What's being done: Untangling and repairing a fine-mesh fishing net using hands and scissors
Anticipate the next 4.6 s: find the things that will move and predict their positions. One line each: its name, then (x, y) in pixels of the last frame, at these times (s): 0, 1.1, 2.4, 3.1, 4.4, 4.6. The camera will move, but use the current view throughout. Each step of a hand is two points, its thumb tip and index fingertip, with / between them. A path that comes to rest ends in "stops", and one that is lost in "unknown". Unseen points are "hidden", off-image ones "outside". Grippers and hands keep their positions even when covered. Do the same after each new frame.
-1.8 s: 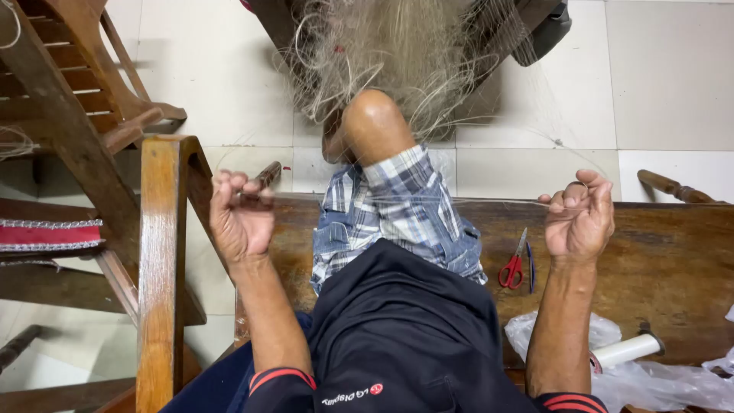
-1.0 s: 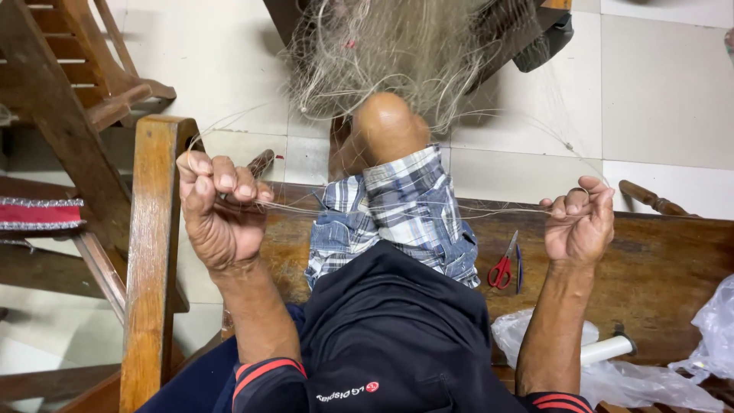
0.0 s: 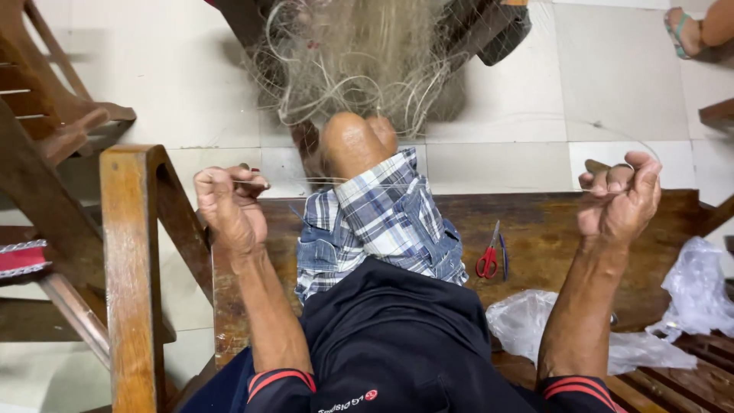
clear fine-mesh fishing net with edge line: (413, 180) (395, 176) (266, 217) (394, 230) (404, 209) (408, 210)
left hand: (220, 173)/(224, 179) (120, 152)/(127, 155) (159, 226)/(170, 216) (369, 241)/(377, 239) (320, 187)/(328, 188) (311, 183)/(318, 183)
right hand: (660, 164)/(634, 159) (656, 152)/(633, 150) (572, 147)/(564, 142) (429, 225)/(389, 205) (505, 194)/(490, 193) (514, 189)/(500, 187)

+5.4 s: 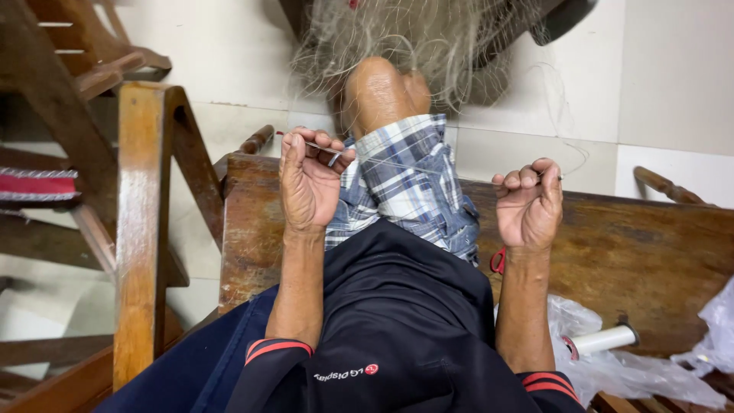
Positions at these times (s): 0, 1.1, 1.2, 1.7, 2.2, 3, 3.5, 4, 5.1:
clear fine-mesh fishing net with edge line: (419, 169) (398, 186) (397, 188) (391, 197) (382, 192) (402, 193) (422, 183) (419, 183) (375, 145)
left hand: (297, 138)/(308, 134) (293, 169)/(300, 168) (289, 169)/(297, 167) (307, 163)/(316, 162) (259, 154)/(271, 149) (277, 165)/(294, 161) (299, 162)/(312, 163) (306, 162)/(308, 160) (140, 70)/(170, 69)
right hand: (556, 170)/(539, 161) (517, 167)/(501, 162) (508, 171)/(494, 166) (497, 176)/(485, 171) (492, 181)/(481, 175) (523, 181)/(509, 174) (557, 181)/(543, 172) stops

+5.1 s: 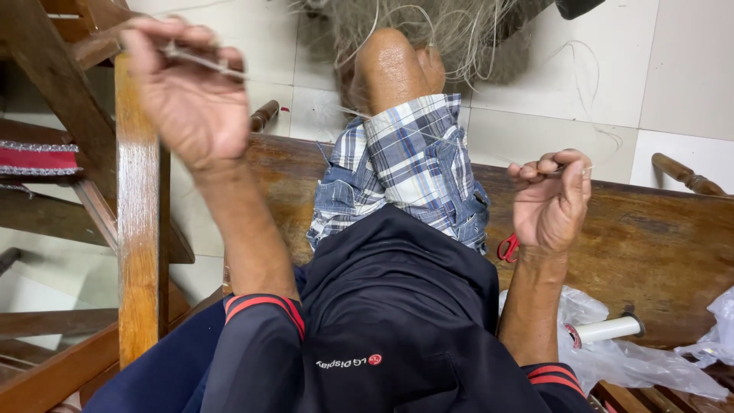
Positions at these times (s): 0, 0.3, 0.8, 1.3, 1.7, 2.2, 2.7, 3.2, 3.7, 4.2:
clear fine-mesh fishing net with edge line: (384, 123) (366, 208) (392, 128) (400, 122) (396, 143) (372, 157) (343, 163) (358, 176) (364, 174) (386, 189)
left hand: (126, 35)/(160, 34) (36, 257)/(12, 225) (135, 81)/(152, 64) (176, 91)/(193, 88) (195, 112)/(211, 105) (225, 118)/(243, 116) (248, 124)/(266, 122) (277, 130)/(293, 131) (274, 128)/(288, 128) (348, 138)/(350, 138)
right hand: (579, 164)/(562, 162) (609, 168)/(594, 161) (639, 155)/(625, 151) (640, 142)/(630, 137) (614, 132)/(605, 129) (613, 118)/(605, 117) (522, 166)/(497, 156) (422, 145)/(411, 138) (438, 155)/(432, 155) (454, 156)/(449, 156)

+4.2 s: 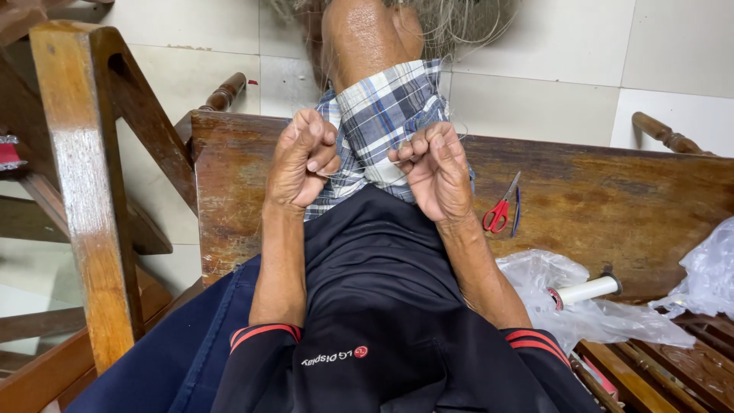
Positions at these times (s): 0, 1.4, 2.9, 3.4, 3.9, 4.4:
clear fine-mesh fishing net with edge line: (365, 176) (385, 182) (386, 182) (390, 181) (398, 181) (404, 184)
left hand: (320, 122)/(322, 121) (364, 131)/(371, 134) (340, 125)/(358, 124) (338, 126)/(355, 124) (358, 135)/(366, 130) (357, 135)/(368, 130)
right hand: (436, 136)/(430, 136) (453, 137)/(447, 138) (423, 160)/(425, 154) (445, 147)/(444, 150) (453, 152)/(453, 154) (454, 173)/(460, 174)

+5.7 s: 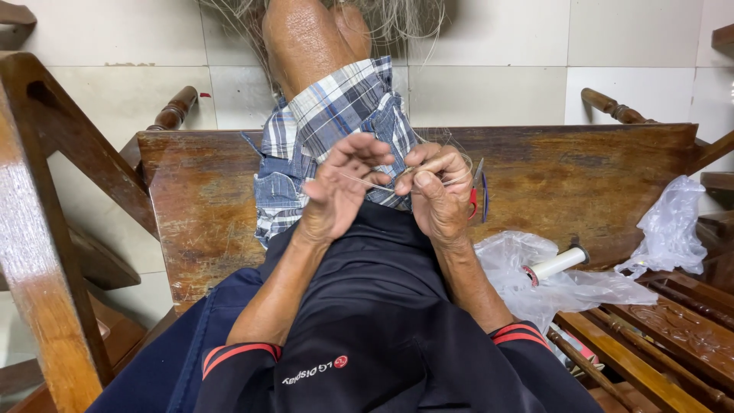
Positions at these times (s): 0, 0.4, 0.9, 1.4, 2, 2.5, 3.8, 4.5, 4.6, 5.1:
clear fine-mesh fishing net with edge line: (393, 184) (402, 175) (396, 182) (394, 182) (390, 183) (388, 184) (384, 187) (383, 192) (382, 193) (387, 198)
left hand: (299, 193)/(371, 137) (391, 169)/(391, 162) (382, 161)/(386, 164) (367, 159)/(371, 162) (365, 158)/(369, 158) (363, 155)/(368, 157) (356, 154)/(362, 152) stops
right hand: (420, 174)/(425, 173) (416, 174)/(422, 173) (416, 165)/(420, 166) (420, 164)/(424, 161) (422, 171)/(425, 168) (419, 175)/(414, 163) (401, 168)/(386, 160) (420, 178)/(400, 176) (427, 186)/(399, 173) (419, 196)/(392, 157)

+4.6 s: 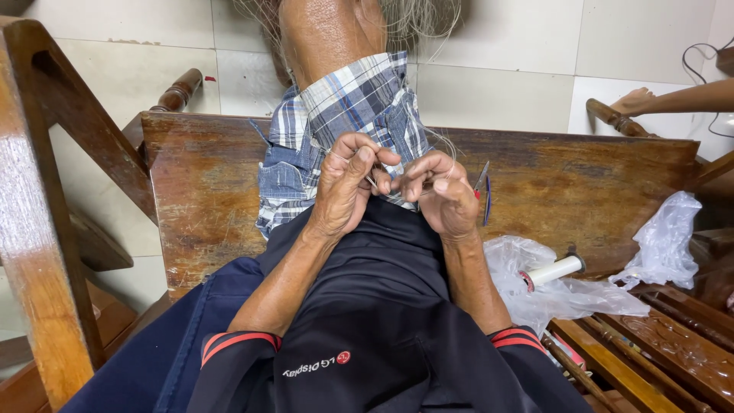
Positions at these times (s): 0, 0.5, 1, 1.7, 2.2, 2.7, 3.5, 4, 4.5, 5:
clear fine-mesh fishing net with edge line: (393, 190) (398, 196) (396, 198) (397, 197) (396, 199) (398, 200) (397, 203) stops
right hand: (439, 186)/(411, 171) (431, 196)/(405, 155) (420, 173)/(407, 148) (408, 169)/(399, 160) (402, 171)/(401, 162) (410, 167)/(406, 174) (404, 168)/(399, 167) (407, 170)/(401, 178) (405, 181)/(403, 179) (407, 175)/(402, 175)

